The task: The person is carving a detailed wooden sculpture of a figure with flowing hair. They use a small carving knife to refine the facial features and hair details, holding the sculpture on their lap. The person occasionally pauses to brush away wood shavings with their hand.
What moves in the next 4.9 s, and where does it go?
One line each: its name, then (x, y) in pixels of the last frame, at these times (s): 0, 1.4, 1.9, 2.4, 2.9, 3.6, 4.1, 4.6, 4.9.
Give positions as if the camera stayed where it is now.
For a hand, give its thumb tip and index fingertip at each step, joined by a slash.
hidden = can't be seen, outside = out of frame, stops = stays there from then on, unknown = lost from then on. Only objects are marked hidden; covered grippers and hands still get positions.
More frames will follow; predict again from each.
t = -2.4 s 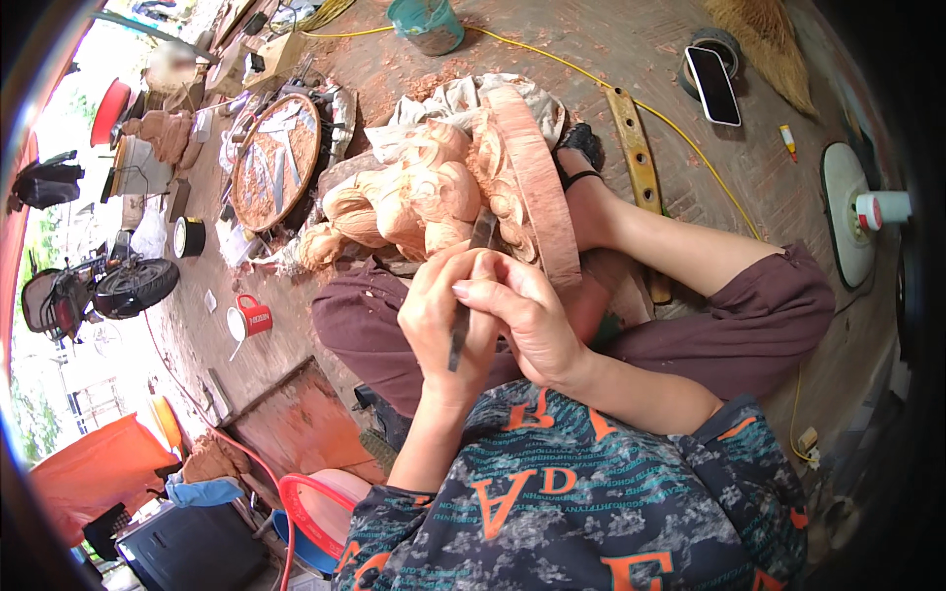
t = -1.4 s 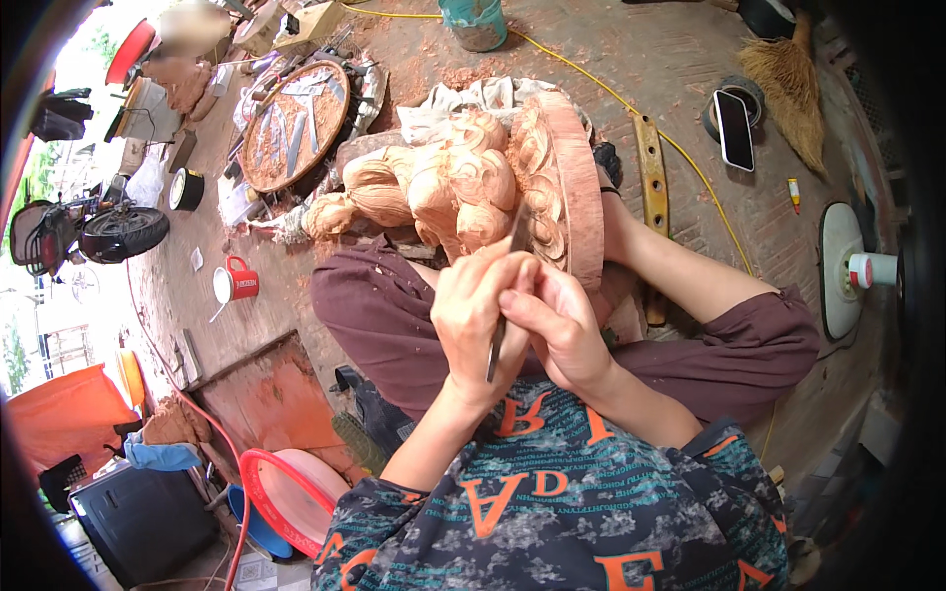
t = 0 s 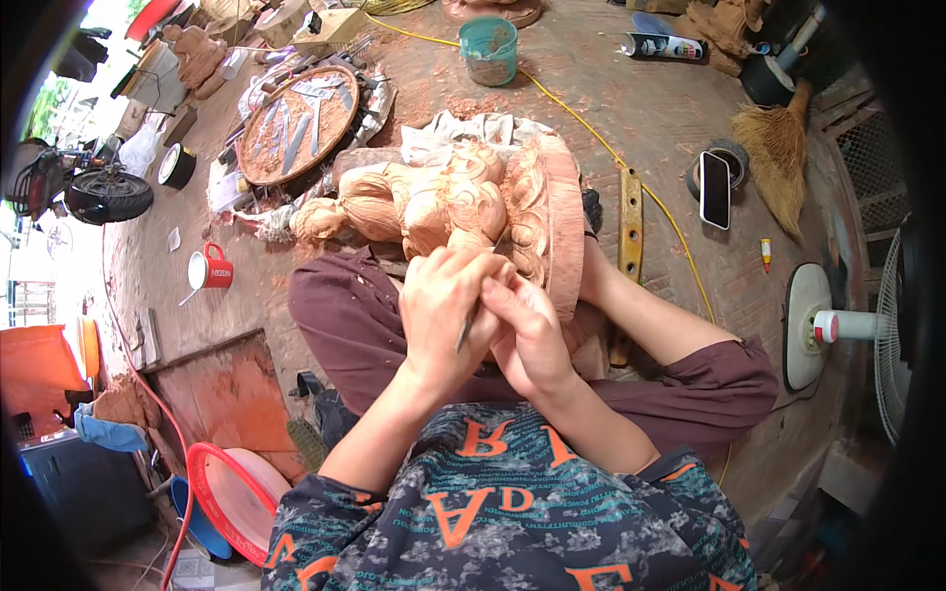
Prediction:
thin metal carving chisel: (475, 307) hidden hidden (536, 202) (552, 247) (571, 310) (566, 296) (582, 295) (582, 295)
left hand: (503, 293)/(503, 270) (493, 275)/(504, 255) (496, 269)/(504, 253) (523, 198)/(512, 189) (552, 185)/(529, 177) (613, 355)/(602, 344) (613, 351)/(590, 343) (609, 345)/(589, 339) (606, 340)/(585, 333)
right hand: (488, 285)/(476, 275) (501, 260)/(479, 247) (509, 258)/(482, 250) (521, 221)/(508, 173) (524, 209)/(518, 162) (542, 253)/(548, 246) (545, 257)/(555, 247) (561, 249)/(561, 218) (557, 246)/(559, 220)

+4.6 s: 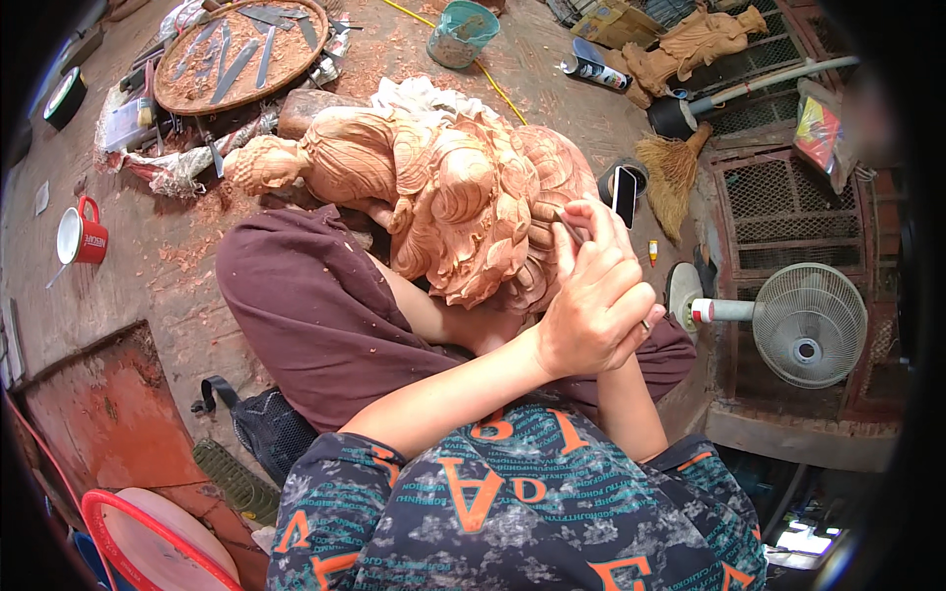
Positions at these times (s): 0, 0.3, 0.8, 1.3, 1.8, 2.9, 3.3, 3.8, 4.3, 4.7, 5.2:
thin metal carving chisel: (603, 269) (605, 268) (603, 253) (598, 244) (600, 238) (594, 265) (592, 261) (609, 262) (592, 256) (609, 257) (583, 302)
left hand: (647, 305)/(634, 301) (651, 300)/(636, 295) (652, 281)/(639, 278) (652, 263)/(640, 259) (660, 259)/(642, 254) (672, 330)/(637, 320) (675, 321)/(637, 310) (685, 312)/(645, 302) (674, 304)/(634, 297) (680, 300)/(640, 296) (648, 393)/(627, 374)
right hand: (556, 230)/(572, 203) (554, 227)/(568, 204) (558, 226)/(570, 198) (550, 223)/(564, 195) (553, 220)/(568, 206) (560, 229)/(574, 196) (560, 228)/(572, 203) (563, 228)/(573, 200) (553, 225)/(567, 197) (556, 223)/(571, 200) (561, 273)/(577, 269)

